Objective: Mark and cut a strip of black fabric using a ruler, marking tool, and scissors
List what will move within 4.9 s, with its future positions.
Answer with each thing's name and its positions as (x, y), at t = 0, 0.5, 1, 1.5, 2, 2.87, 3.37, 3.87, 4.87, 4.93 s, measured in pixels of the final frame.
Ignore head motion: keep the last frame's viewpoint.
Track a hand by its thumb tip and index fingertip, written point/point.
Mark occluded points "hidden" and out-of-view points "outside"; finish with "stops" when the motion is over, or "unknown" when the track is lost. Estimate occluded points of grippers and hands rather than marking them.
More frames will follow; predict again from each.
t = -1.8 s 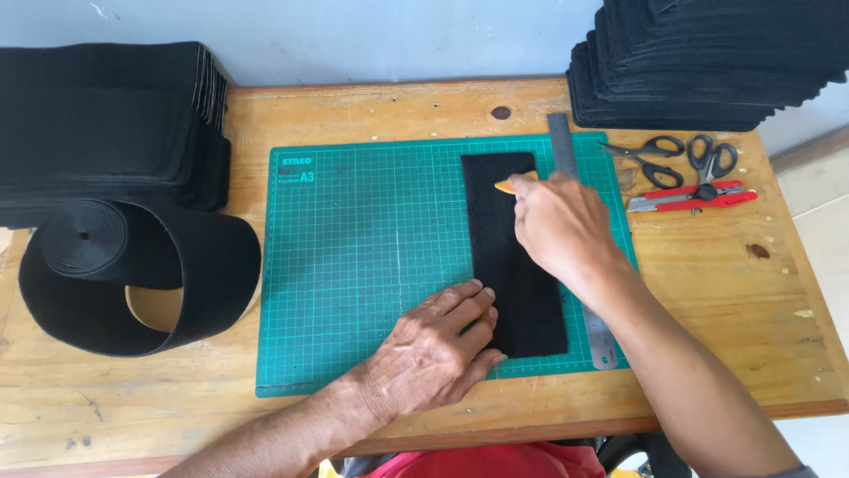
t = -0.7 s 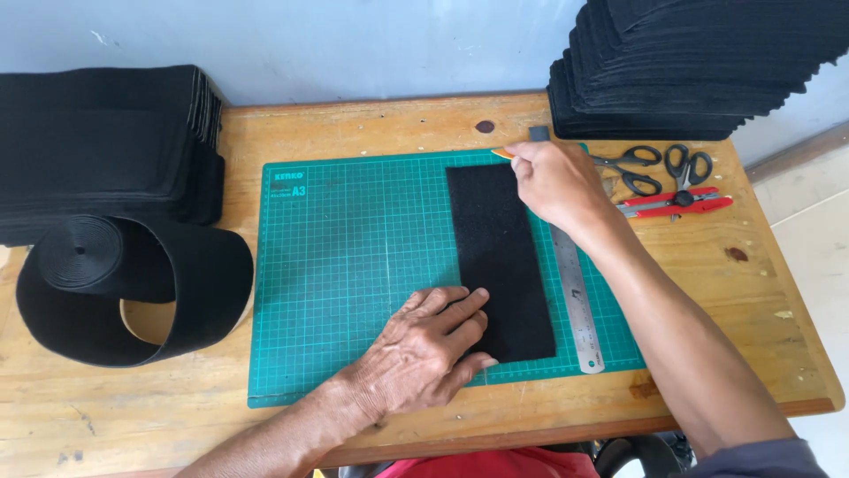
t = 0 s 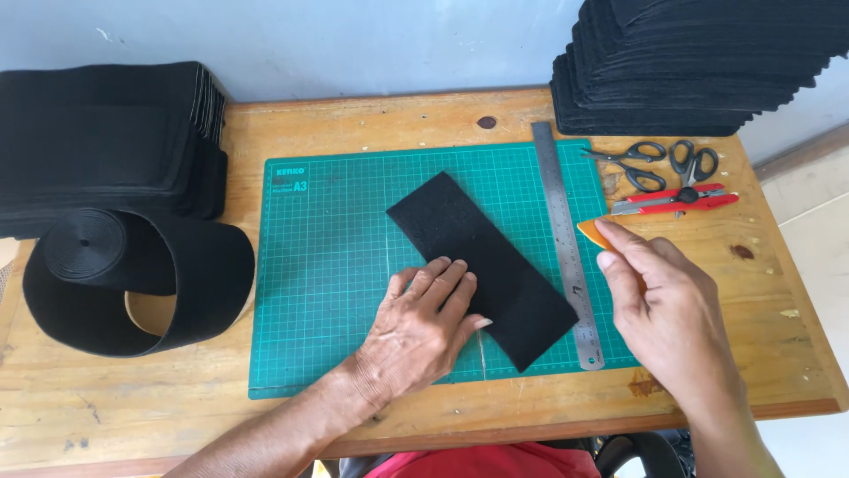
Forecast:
black fabric strip: (482, 270) (478, 273) (478, 273) (478, 273) (478, 273) (478, 273) (478, 273) (478, 273) (496, 249) (495, 248)
orange plastic scraper: (610, 247) (575, 300) (564, 300) (563, 301) (558, 298) (559, 296) (560, 295) (557, 292) (503, 249) (500, 243)
left hand: (487, 319)/(472, 276) (471, 245)/(477, 205) (468, 227)/(475, 200) (358, 316)/(349, 299) (457, 243)/(479, 210) (418, 261)/(438, 240) unknown
right hand: (610, 255)/(602, 222) (556, 314)/(567, 272) (551, 317)/(558, 277) (551, 318)/(558, 280) (551, 319)/(557, 280) (552, 320)/(558, 281) (554, 319)/(560, 280) (555, 317)/(557, 278) (513, 269)/(495, 244) (506, 267)/(493, 240)

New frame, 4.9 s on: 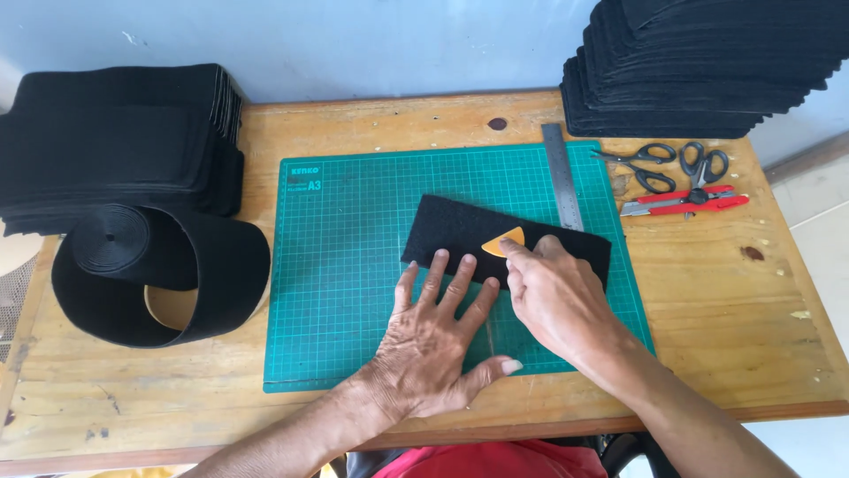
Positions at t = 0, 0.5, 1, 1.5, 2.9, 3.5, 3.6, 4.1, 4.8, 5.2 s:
black fabric strip: (504, 250) (483, 248) (475, 251) (471, 249) (463, 252) (462, 255) (463, 253) (452, 254) (500, 285) (498, 283)
orange plastic scraper: (508, 246) (509, 246) (484, 215) (505, 209) (540, 229) (542, 221) (532, 207) (577, 208) (542, 272) (524, 220)
left hand: (514, 367)/(495, 284) (501, 366)/(477, 282) (502, 362)/(485, 273) (504, 360)/(489, 274) (507, 356)/(497, 275) (509, 357)/(498, 275) (508, 357)/(498, 274) (504, 341)/(462, 250) (526, 405)/(511, 303) (517, 407)/(509, 306)
right hand: (514, 269)/(501, 243) (518, 267)/(499, 244) (503, 221)/(488, 208) (520, 225)/(503, 209) (560, 235)/(540, 226) (564, 222)/(542, 220) (552, 209)/(534, 201) (590, 217)/(580, 199) (553, 290)/(533, 265) (531, 235)/(518, 220)

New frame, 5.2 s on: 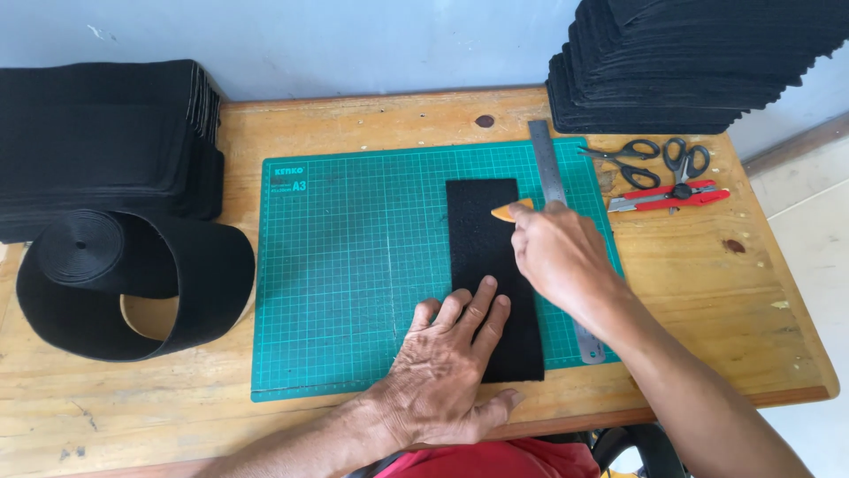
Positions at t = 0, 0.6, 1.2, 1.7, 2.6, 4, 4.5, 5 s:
black fabric strip: (492, 276) (491, 278) (489, 274) (479, 276) (481, 274) (405, 194) (414, 202) (395, 204)
orange plastic scraper: (515, 212) (510, 268) (478, 173) (476, 221) (446, 193) (657, 263) stops
left hand: (515, 401)/(504, 299) (510, 399)/(499, 302) (503, 401)/(497, 305) (496, 402)/(496, 304) (493, 402)/(496, 304) (377, 197)/(345, 170) (434, 220)/(410, 153) (454, 234)/(455, 185)
right hand: (523, 227)/(509, 212) (518, 276)/(500, 254) (496, 173)/(485, 177) (483, 236)/(469, 217) (456, 207)/(445, 195) (714, 193)/(697, 176) (741, 169)/(707, 157) (656, 167)/(649, 143)

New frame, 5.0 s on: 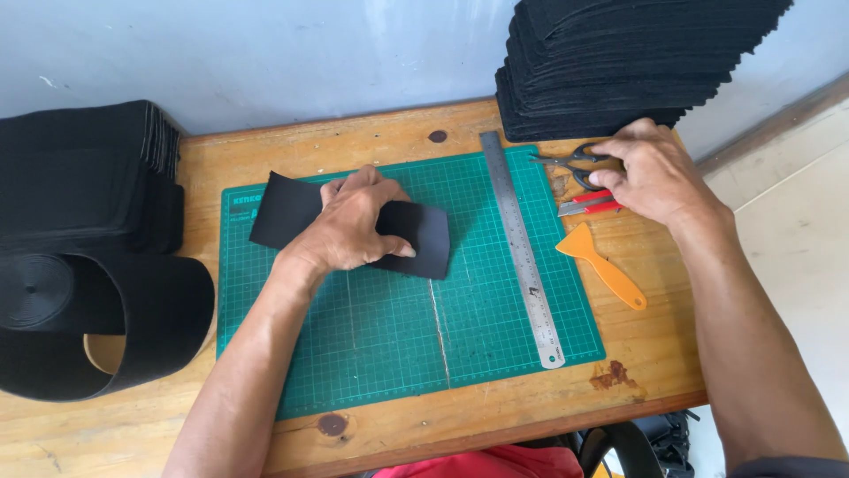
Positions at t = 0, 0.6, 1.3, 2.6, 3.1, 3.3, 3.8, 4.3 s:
black fabric strip: (348, 228) (343, 236) (357, 250) (336, 157) (340, 158) (342, 158) (342, 166) (343, 166)
black-handled scissors: (574, 163) (540, 156) (463, 179) (454, 213) (452, 211) stops
left hand: (408, 254)/(406, 206) (393, 215)/(396, 175) (421, 220)/(412, 171) (393, 152)/(371, 143) (389, 152)/(374, 139) (389, 154)/(375, 141) (407, 158)/(391, 143) (411, 156)/(393, 141)
right hand: (601, 174)/(595, 151) (534, 196)/(582, 149) (459, 214)/(475, 171) (448, 242)/(443, 248) (446, 243)/(443, 252) (446, 242)/(443, 252) (443, 245)/(440, 255) (439, 245)/(444, 258)

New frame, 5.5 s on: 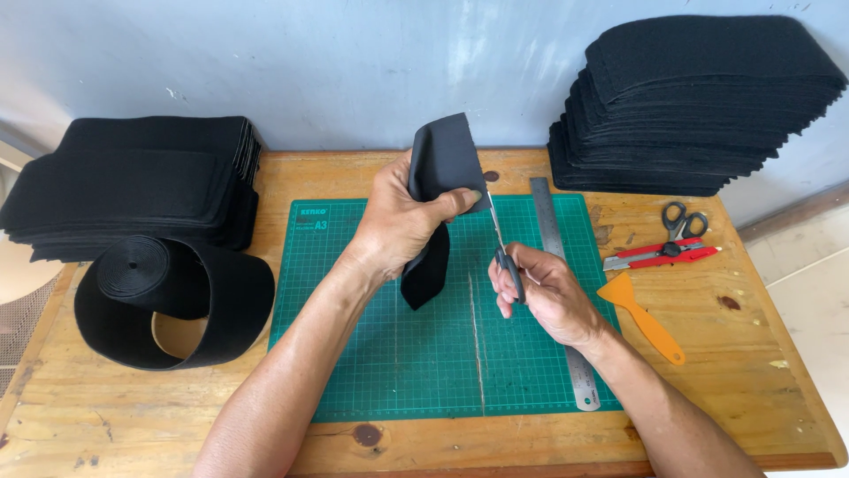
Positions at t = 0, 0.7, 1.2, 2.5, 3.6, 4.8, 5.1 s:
black fabric strip: (428, 193) (430, 194) (434, 195) (445, 190) (443, 291) stops
black-handled scissors: (501, 246) (502, 248) (503, 248) (533, 222) (504, 237) (498, 256) (492, 271)
left hand: (494, 192)/(481, 173) (494, 194)/(481, 177) (496, 197)/(479, 182) (461, 216)/(449, 192) (480, 234)/(463, 184) (477, 219)/(471, 186) (490, 272)/(495, 223)
right hand: (497, 279)/(499, 292) (497, 277)/(500, 294) (497, 280)/(499, 295) (517, 250)/(520, 258) (502, 271)/(545, 229) (501, 294)/(531, 239) (496, 315)/(516, 253)

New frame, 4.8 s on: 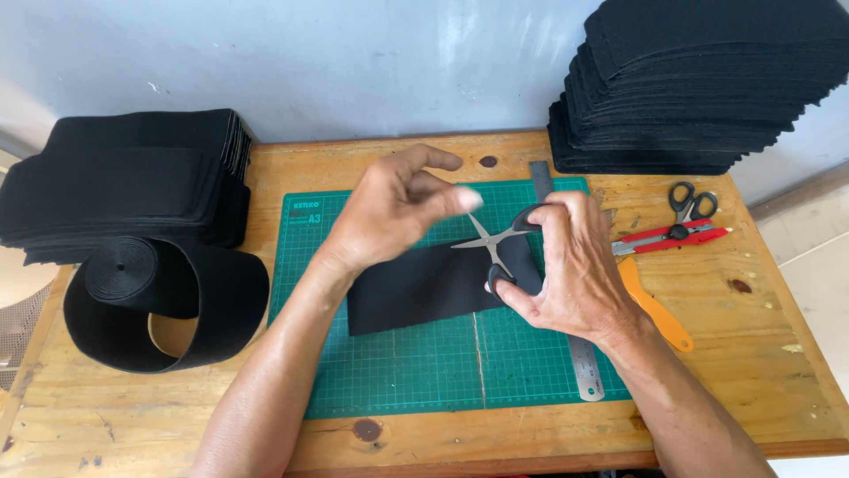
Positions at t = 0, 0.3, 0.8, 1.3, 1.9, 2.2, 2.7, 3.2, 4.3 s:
black fabric strip: (438, 283) (438, 283) (438, 283) (438, 283) (424, 273) (435, 272) (401, 229) (407, 237) (409, 242)
black-handled scissors: (495, 243) (490, 259) (499, 239) (519, 212) (534, 210) (533, 215) (502, 251) (497, 252) (496, 259)
left hand: (469, 206)/(463, 171) (485, 261)/(490, 210) (457, 188)/(449, 161) (472, 207)/(454, 161) (516, 271)/(479, 202) (498, 256)/(487, 238) (455, 207)/(438, 169) (470, 207)/(450, 178) (464, 213)/(449, 188)
right hand: (499, 283)/(529, 225) (495, 304)/(514, 239) (499, 285)/(526, 226) (523, 252)/(554, 208) (520, 242)/(545, 207) (506, 243)/(533, 214) (503, 279)/(502, 285) (495, 281)/(497, 290) (488, 292)/(493, 302)

